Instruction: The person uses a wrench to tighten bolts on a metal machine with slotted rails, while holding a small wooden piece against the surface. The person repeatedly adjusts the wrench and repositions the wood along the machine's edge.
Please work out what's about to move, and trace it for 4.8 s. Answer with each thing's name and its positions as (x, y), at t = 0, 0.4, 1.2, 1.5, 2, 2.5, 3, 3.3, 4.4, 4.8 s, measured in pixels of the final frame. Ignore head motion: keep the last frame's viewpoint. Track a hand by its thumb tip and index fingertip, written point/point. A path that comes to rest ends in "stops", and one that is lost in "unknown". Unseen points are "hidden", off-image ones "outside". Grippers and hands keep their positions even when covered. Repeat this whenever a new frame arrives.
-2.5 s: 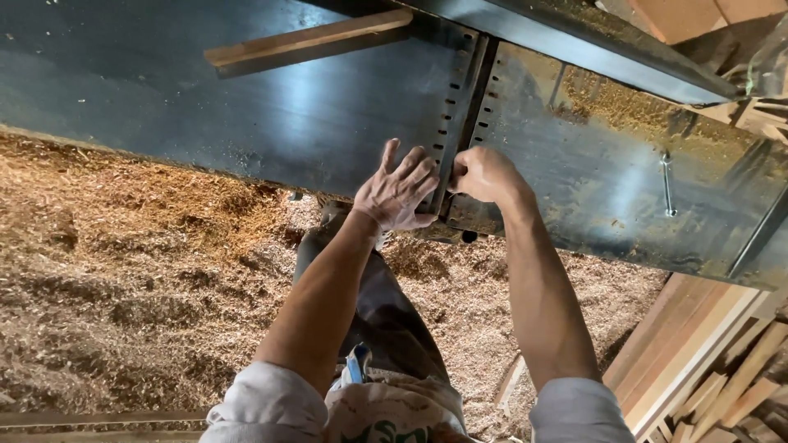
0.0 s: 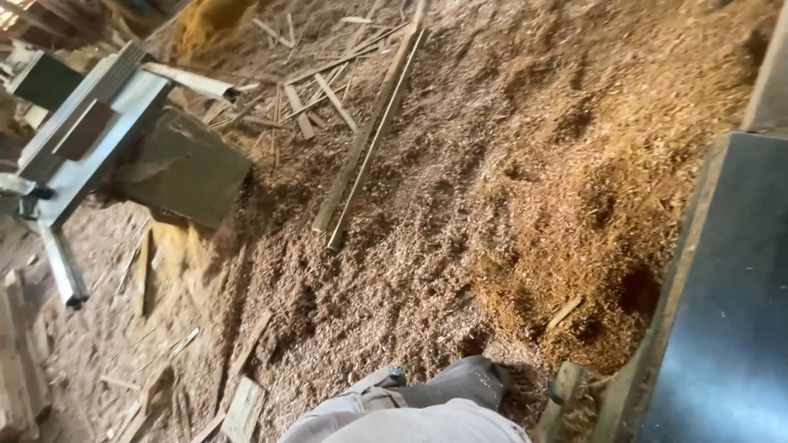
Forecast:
small metal wrench: hidden hidden (583, 344) (582, 334) (578, 273) (581, 264) (589, 260) (598, 260) (584, 282) (582, 273)

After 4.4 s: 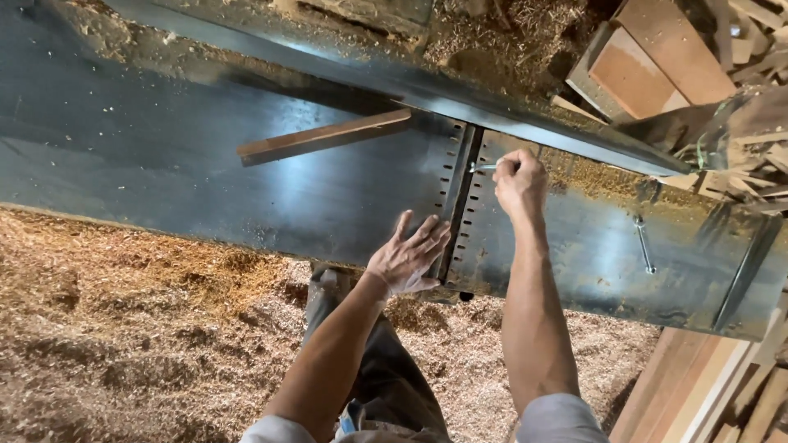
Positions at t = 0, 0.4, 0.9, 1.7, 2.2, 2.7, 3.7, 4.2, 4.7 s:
small metal wrench: (488, 167) (484, 159) (485, 169) (496, 214) (470, 274) (458, 275) (452, 288) (443, 287) (440, 287)
narrow wooden stick: (324, 135) (324, 135) (324, 135) (324, 135) (324, 135) (324, 135) (324, 135) (321, 130) (408, 150)
left hand: (431, 286)/(444, 238) (434, 284)/(447, 237) (431, 285)/(444, 238) (431, 286)/(446, 239) (436, 287)/(442, 237) (421, 277)/(439, 234) (418, 273)/(436, 239) (349, 140)/(340, 113) (427, 152)/(431, 148)
right hand: (506, 164)/(498, 166) (500, 146)/(495, 149) (499, 158)/(495, 164) (499, 227)/(495, 224) (446, 277)/(454, 281) (438, 271)/(452, 276) (443, 276)/(445, 277) (437, 273)/(438, 270) (431, 275)/(436, 273)

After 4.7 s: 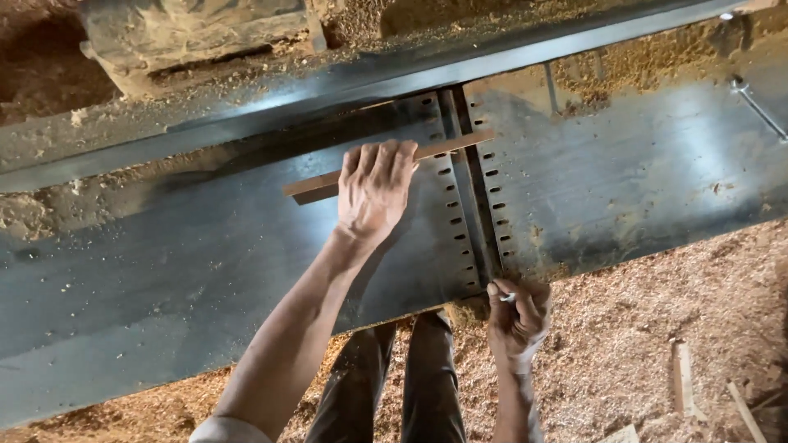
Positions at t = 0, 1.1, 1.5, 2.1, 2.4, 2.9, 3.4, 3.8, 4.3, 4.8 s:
narrow wooden stick: (388, 164) (403, 195) (404, 199) (418, 230) (418, 231) (421, 241) (408, 216) (395, 162) (395, 160) (379, 157)
left hand: (409, 156)/(409, 149) (424, 189)/(420, 184) (428, 194)/(426, 186) (439, 225)/(439, 218) (439, 225)/(439, 218) (442, 236)/(440, 230) (434, 214)/(428, 201) (416, 153)/(412, 146) (415, 153)/(413, 145) (403, 147)/(394, 141)

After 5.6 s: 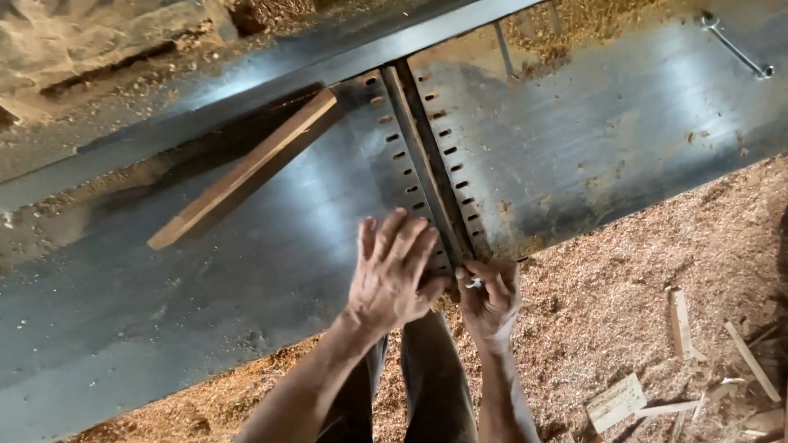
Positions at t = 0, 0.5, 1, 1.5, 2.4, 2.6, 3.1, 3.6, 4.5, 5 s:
small metal wrench: (475, 284) (498, 256) (495, 275) (500, 260) (489, 216) (487, 212) (492, 219) (499, 215) (474, 193) (458, 185)
left hand: (444, 273)/(435, 231) (452, 269)/(447, 229) (462, 274)/(448, 227) stops
right hand: (461, 267)/(466, 263) (513, 273)/(505, 266) (503, 279)/(496, 276) (497, 256)/(498, 253) (483, 222)/(482, 221) (475, 220)/(481, 218) (484, 222)/(484, 216) (499, 210)/(498, 206) (472, 184)/(473, 183) (458, 168)/(462, 171)

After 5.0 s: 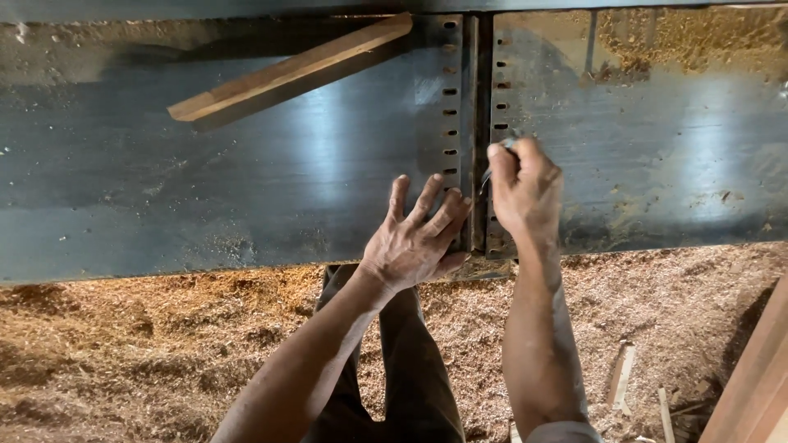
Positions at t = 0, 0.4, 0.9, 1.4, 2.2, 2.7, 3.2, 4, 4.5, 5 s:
small metal wrench: (492, 166) (508, 179) (492, 181) (497, 164) (491, 149) (493, 143) (509, 105) (491, 110) (501, 98) (514, 66)
right hand: (499, 149)/(500, 154) (513, 181)/(518, 179) (502, 189)/(499, 186) (502, 160)/(498, 163) (497, 158)/(496, 156) (502, 147)/(496, 148) (526, 106)/(517, 111) (492, 120)/(493, 118) (507, 95)/(504, 103) (525, 71)/(528, 71)

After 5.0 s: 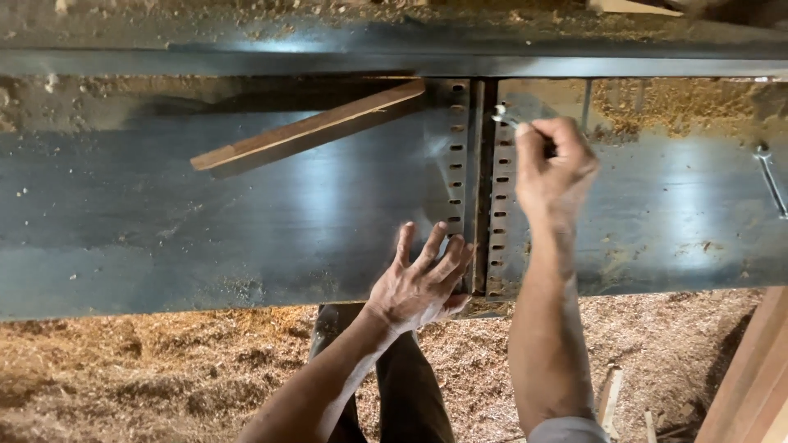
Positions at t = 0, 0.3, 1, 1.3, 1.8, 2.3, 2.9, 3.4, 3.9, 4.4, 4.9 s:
small metal wrench: (516, 124) (500, 119) (514, 97) (516, 97) (513, 131) (495, 140) hidden hidden (521, 135) (514, 106) (516, 92)
right hand: (526, 130)/(528, 130) (510, 126)/(507, 131) (525, 81)/(526, 88) (525, 83)/(526, 91) (524, 140)/(529, 132) (499, 138)/(497, 134) (493, 134)/(490, 132) (495, 131)/(489, 132) (525, 143)/(521, 138) (524, 101)/(530, 101) (529, 79)/(524, 80)

